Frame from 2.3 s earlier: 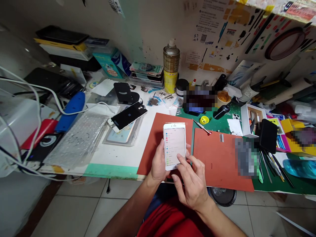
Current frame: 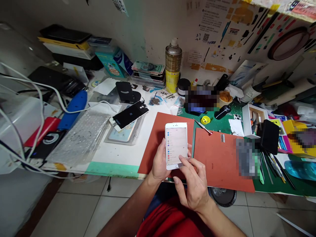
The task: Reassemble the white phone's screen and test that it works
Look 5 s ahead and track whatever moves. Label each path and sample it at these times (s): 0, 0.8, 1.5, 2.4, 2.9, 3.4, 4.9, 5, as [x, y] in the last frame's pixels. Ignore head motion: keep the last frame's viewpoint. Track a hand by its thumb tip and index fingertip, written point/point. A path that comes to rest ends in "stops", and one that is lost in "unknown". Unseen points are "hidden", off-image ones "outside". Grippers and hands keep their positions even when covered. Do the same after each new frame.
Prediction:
white smartphone: [177, 145] [176, 145] [177, 146] [176, 146] [175, 146] [175, 145] [171, 149] [171, 150]
left hand: [165, 138]/[186, 139] [165, 138]/[186, 140] [166, 138]/[186, 139] [166, 138]/[187, 141] [165, 138]/[188, 141] [164, 138]/[186, 140] [153, 137]/[177, 133] [153, 137]/[174, 132]
right hand: [179, 177]/[178, 165] [182, 178]/[180, 175] [175, 177]/[174, 164] [176, 180]/[175, 172] [182, 167]/[188, 162] [180, 165]/[186, 162] [167, 175]/[185, 156] [167, 175]/[184, 157]

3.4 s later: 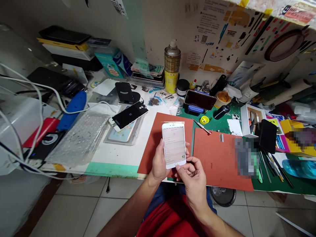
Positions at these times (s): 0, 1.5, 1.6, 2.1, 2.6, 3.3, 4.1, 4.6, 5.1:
white smartphone: [174, 145] [170, 149] [170, 149] [170, 155] [172, 156] [183, 157] [186, 158] [183, 158] [182, 155]
left hand: [163, 138]/[185, 139] [152, 137]/[176, 133] [152, 137]/[173, 132] [155, 135]/[167, 133] [158, 136]/[169, 133] [168, 143]/[178, 137] [172, 159]/[177, 143] [169, 147]/[176, 139] [170, 144]/[173, 141]
right hand: [179, 165]/[186, 162] [166, 174]/[184, 156] [167, 174]/[184, 157] [168, 179]/[182, 161] [170, 177]/[183, 161] [189, 179]/[197, 161] [189, 178]/[201, 161] [202, 164]/[199, 163] [194, 153]/[192, 158]

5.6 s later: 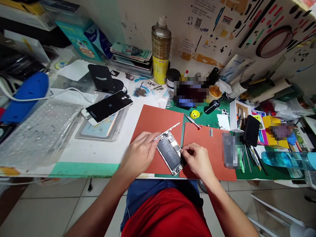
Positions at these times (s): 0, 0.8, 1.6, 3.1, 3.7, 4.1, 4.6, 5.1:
white smartphone: [170, 151] [174, 150] [171, 154] [166, 166] [165, 174] [165, 173] [158, 173] [160, 174]
left hand: [157, 140]/[162, 135] [155, 148]/[165, 138] [154, 153]/[165, 137] [141, 143]/[161, 133] [137, 153]/[159, 150] [137, 151]/[159, 147] [149, 157]/[140, 151] [157, 161]/[139, 151]
right hand: [184, 150]/[181, 154] [187, 168]/[195, 146] [173, 173]/[177, 158] [171, 182]/[179, 164] [173, 193]/[178, 180] [173, 194]/[182, 181] [175, 199]/[170, 192] [185, 192]/[178, 179]

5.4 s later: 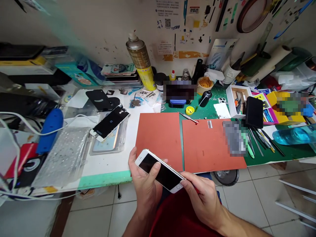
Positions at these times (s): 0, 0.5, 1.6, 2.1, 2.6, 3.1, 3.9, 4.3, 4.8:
white smartphone: [161, 172] [159, 169] [159, 167] [166, 167] [186, 160] [178, 166] [176, 171] [175, 171] [176, 166]
left hand: [160, 161]/[135, 147] [157, 159]/[139, 150] [165, 163]/[146, 149] [178, 171]/[174, 160] [163, 174]/[174, 164] [161, 176]/[171, 168] [163, 179]/[174, 169] [163, 179]/[174, 169] [161, 176]/[171, 167]
right hand: [184, 182]/[176, 178] [184, 181]/[177, 183] [185, 180]/[179, 188] [188, 171]/[186, 157] [201, 153]/[201, 150] [191, 164]/[190, 148] [183, 169]/[175, 169] [182, 170]/[174, 168] [191, 160]/[186, 161]

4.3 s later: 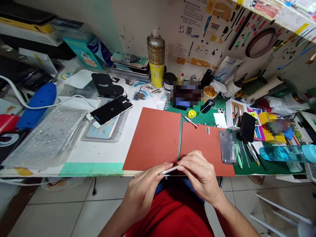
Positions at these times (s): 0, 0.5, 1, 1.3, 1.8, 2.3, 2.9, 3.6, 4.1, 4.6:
white smartphone: [174, 169] [175, 164] [178, 161] [179, 162] [173, 172] [166, 148] [163, 145] stops
left hand: [160, 175]/[172, 166] [159, 172]/[169, 165] [158, 161]/[164, 149] [161, 168]/[164, 149] [164, 152]/[185, 158] [154, 139]/[174, 138] [151, 136]/[172, 135] [149, 137]/[170, 135] [151, 137]/[170, 136] [152, 137]/[169, 134]
right hand: [181, 169]/[175, 165] [190, 161]/[184, 161] [198, 152]/[193, 158] [198, 153]/[194, 160] [192, 140]/[187, 152] [167, 170]/[167, 169] [164, 166]/[163, 164] [175, 155]/[169, 161] [172, 161]/[167, 157] [164, 163]/[165, 159]

